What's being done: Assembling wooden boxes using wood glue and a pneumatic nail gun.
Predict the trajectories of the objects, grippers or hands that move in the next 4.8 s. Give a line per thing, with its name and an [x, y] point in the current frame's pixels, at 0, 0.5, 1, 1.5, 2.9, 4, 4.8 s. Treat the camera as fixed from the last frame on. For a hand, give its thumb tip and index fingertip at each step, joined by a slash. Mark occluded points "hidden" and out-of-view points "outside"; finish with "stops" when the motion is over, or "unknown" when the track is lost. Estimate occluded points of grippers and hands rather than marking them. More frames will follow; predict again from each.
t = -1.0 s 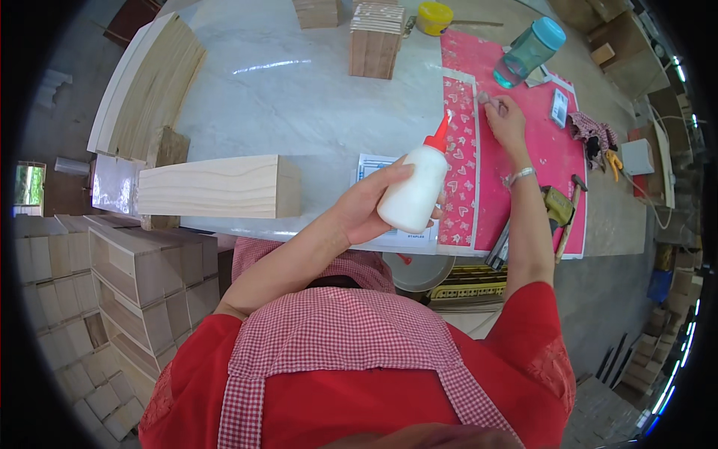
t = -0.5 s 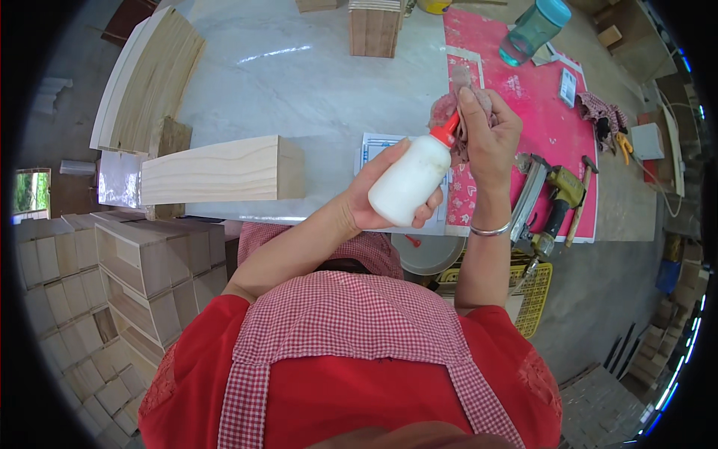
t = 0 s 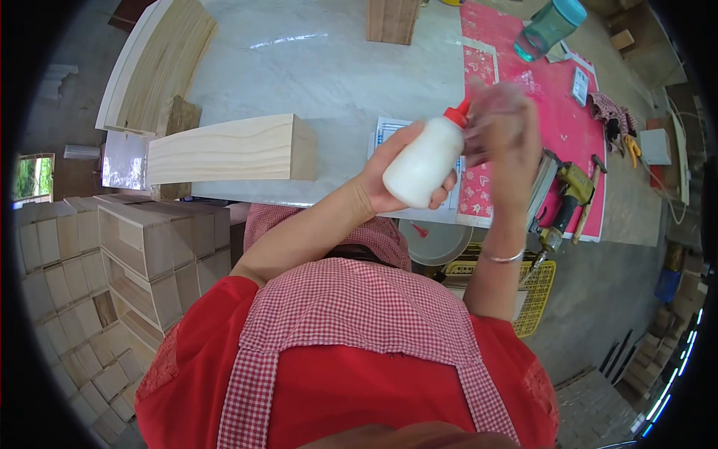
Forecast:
white glue bottle with red nozzle: [426, 158] [414, 163] [397, 202] [368, 191] [377, 193] [377, 192] [382, 198]
pinkish-brown rag: [496, 117] [500, 135] [557, 97] [537, 111] stops
flattened white and blue staple carton: [402, 146] [402, 146] [402, 146] [402, 146] [488, 45] [483, 27] [508, 72]
left hand: [412, 114]/[463, 146] [401, 113]/[460, 159] [392, 161]/[433, 202] [351, 147]/[410, 175] [364, 159]/[411, 180] [364, 162]/[410, 180] [373, 165]/[416, 187]
right hand: [503, 100]/[500, 100] [489, 113]/[499, 100] [550, 93]/[555, 102] [483, 123]/[504, 106] [503, 74]/[506, 66] [500, 53]/[495, 44] [500, 47]/[509, 56]

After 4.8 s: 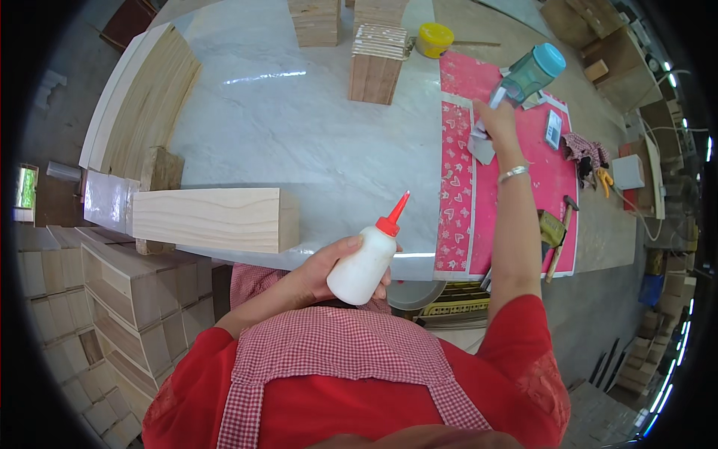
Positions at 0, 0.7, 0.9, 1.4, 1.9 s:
flattened white and blue staple carton: [485, 132] [456, 96] [463, 100] [466, 91] [467, 100]
right hand: [476, 100]/[484, 107] [451, 93]/[453, 71] [447, 95]/[450, 73] [446, 81]/[453, 65] [450, 96]/[448, 77]

